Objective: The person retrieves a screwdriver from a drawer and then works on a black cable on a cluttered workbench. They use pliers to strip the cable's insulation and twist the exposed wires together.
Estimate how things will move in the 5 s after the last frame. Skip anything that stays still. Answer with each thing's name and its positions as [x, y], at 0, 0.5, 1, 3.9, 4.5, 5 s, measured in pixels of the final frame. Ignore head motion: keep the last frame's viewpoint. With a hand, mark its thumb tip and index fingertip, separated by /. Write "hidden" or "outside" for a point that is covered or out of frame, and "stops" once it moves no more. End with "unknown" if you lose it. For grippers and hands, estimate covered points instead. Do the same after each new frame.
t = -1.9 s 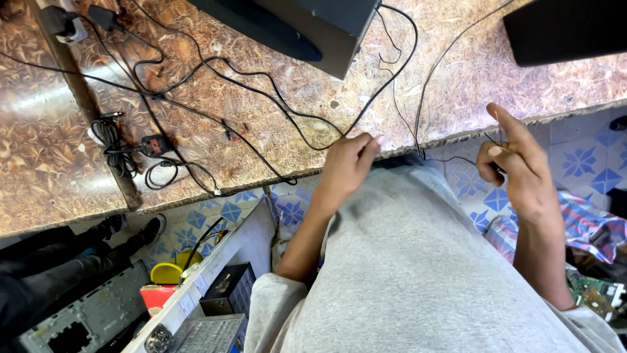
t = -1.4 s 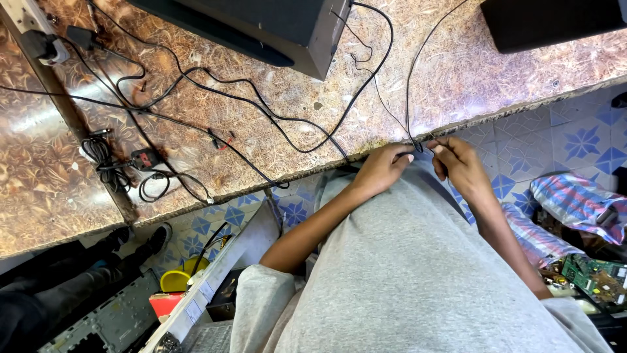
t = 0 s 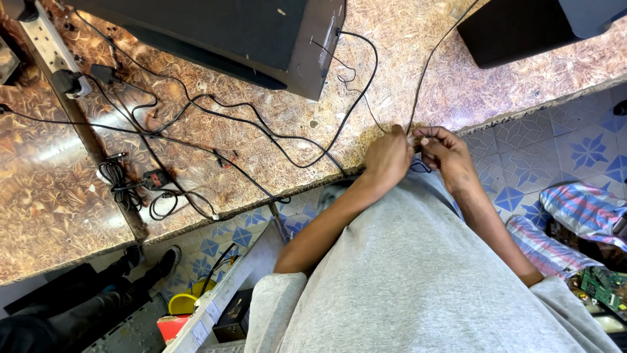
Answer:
thin black speaker cable: [412, 116] [387, 127] [435, 94] [402, 115] [396, 111] [404, 113]
orange-handled cutting pliers: hidden hidden hidden outside outside [622, 3]
left hand: [410, 152]/[401, 147] [365, 96]/[370, 100] [424, 174]/[429, 181] [367, 175]/[365, 190] [360, 174]/[361, 187] [364, 171]/[370, 175]
right hand: [422, 141]/[416, 131] [419, 159]/[419, 165] [443, 109]/[434, 109] outside outside unknown

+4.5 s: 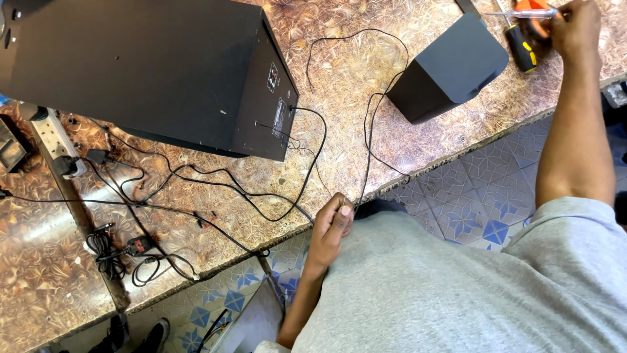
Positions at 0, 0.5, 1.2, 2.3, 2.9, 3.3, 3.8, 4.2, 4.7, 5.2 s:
thin black speaker cable: [369, 155] [377, 157] [363, 144] [368, 140] [360, 132] [360, 132] [365, 138] [366, 130] [361, 129] [374, 131]
orange-handled cutting pliers: [535, 20] [500, 64] [409, 183] [356, 196] [334, 192] [335, 193] [343, 198] [341, 190] [342, 191] [351, 185]
left hand: [346, 210]/[349, 222] [351, 208]/[356, 211] [343, 193]/[355, 192] [351, 204]/[367, 206] [343, 196]/[363, 204] [344, 198]/[358, 215] [341, 195]/[349, 207] [335, 192]/[353, 196] [339, 188]/[351, 194] [346, 187]/[364, 194]

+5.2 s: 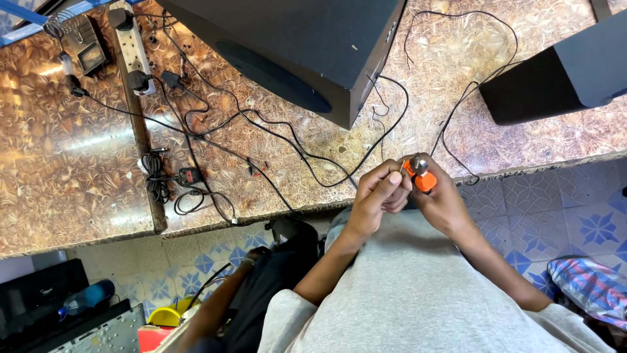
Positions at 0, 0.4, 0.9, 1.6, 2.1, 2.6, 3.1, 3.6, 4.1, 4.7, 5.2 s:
thin black speaker cable: [444, 126] [439, 120] [438, 120] [438, 124] [438, 123] [436, 120] [441, 128] [435, 116] [443, 120] stops
orange-handled cutting pliers: [419, 173] [413, 174] [411, 181] [413, 187] [414, 189] [412, 181] [413, 189] [411, 174] stops
left hand: [397, 176]/[412, 188] [393, 179]/[405, 194] [391, 183]/[401, 198] [394, 187]/[394, 205] [394, 189]/[398, 205] [393, 184]/[403, 201] [396, 189]/[396, 206] [382, 177]/[399, 185] [386, 175]/[399, 183] [389, 171]/[399, 180] [388, 170]/[397, 176]
right hand: [408, 183]/[401, 165] [414, 175]/[405, 155] [395, 188]/[398, 180] [396, 196]/[392, 189] [401, 202]/[392, 192] [403, 182]/[404, 174] [392, 198]/[387, 186] [415, 180]/[403, 153] [419, 173]/[411, 162] [414, 171]/[410, 158] [415, 169]/[409, 159]

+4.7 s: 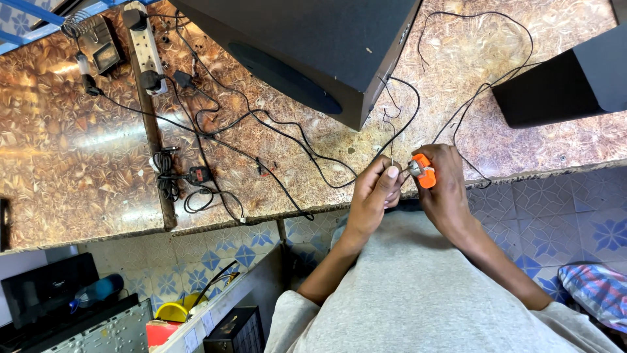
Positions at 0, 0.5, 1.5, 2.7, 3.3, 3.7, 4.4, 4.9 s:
thin black speaker cable: [451, 120] [449, 122] [454, 127] [417, 165] [438, 138] [421, 136] [400, 136] [429, 112]
orange-handled cutting pliers: [421, 171] [417, 172] [417, 174] [435, 76] stops
left hand: [395, 171]/[405, 180] [394, 169]/[403, 176] [400, 169]/[410, 181] [384, 172]/[391, 180] [397, 174]/[399, 183] [383, 172]/[395, 176] [381, 155]/[383, 162] [390, 147]/[403, 153]
right hand: [421, 171]/[416, 158] [421, 169]/[416, 158] [398, 186]/[402, 180] [426, 99]/[446, 71] [411, 179]/[405, 159] [404, 150]/[405, 153] [431, 140]/[437, 145] [410, 152]/[408, 130]

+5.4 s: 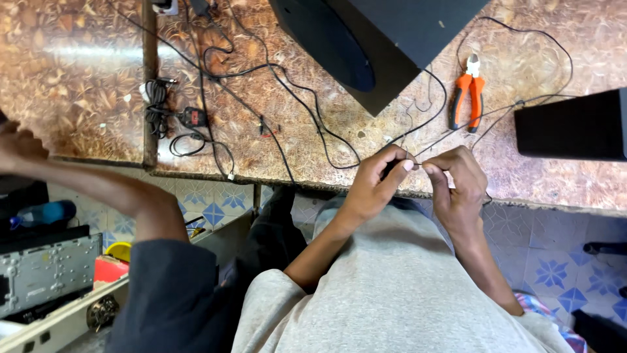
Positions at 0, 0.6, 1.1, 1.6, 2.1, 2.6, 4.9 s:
thin black speaker cable: [446, 136] [451, 131] [453, 133] [430, 145] [437, 141] [450, 139] [437, 149]
left hand: [411, 162]/[417, 167] [393, 160]/[396, 164] [393, 163]/[395, 169] [399, 165]/[402, 165] [397, 165]/[400, 166] [397, 166]/[400, 167] [395, 172]/[406, 184]
right hand: [428, 161]/[425, 163] [405, 167]/[411, 146] [408, 160]/[416, 155] [419, 157]/[429, 155] [433, 149]/[444, 146] [427, 155]/[431, 145] [474, 113]/[460, 86]

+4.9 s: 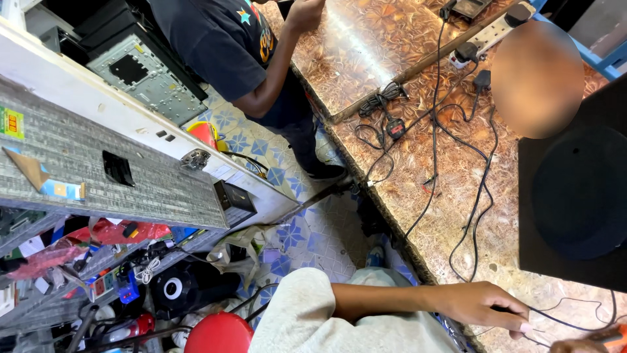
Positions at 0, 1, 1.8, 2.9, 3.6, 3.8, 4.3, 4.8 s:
left hand: [526, 323]/[516, 341] [532, 339]/[519, 352] stops
right hand: [583, 352]/[594, 320] outside/[551, 351] [537, 351]/[540, 333] [542, 344]/[544, 345] [546, 347]/[546, 347] [550, 347]/[547, 348] [554, 346]/[546, 350] [560, 346]/outside

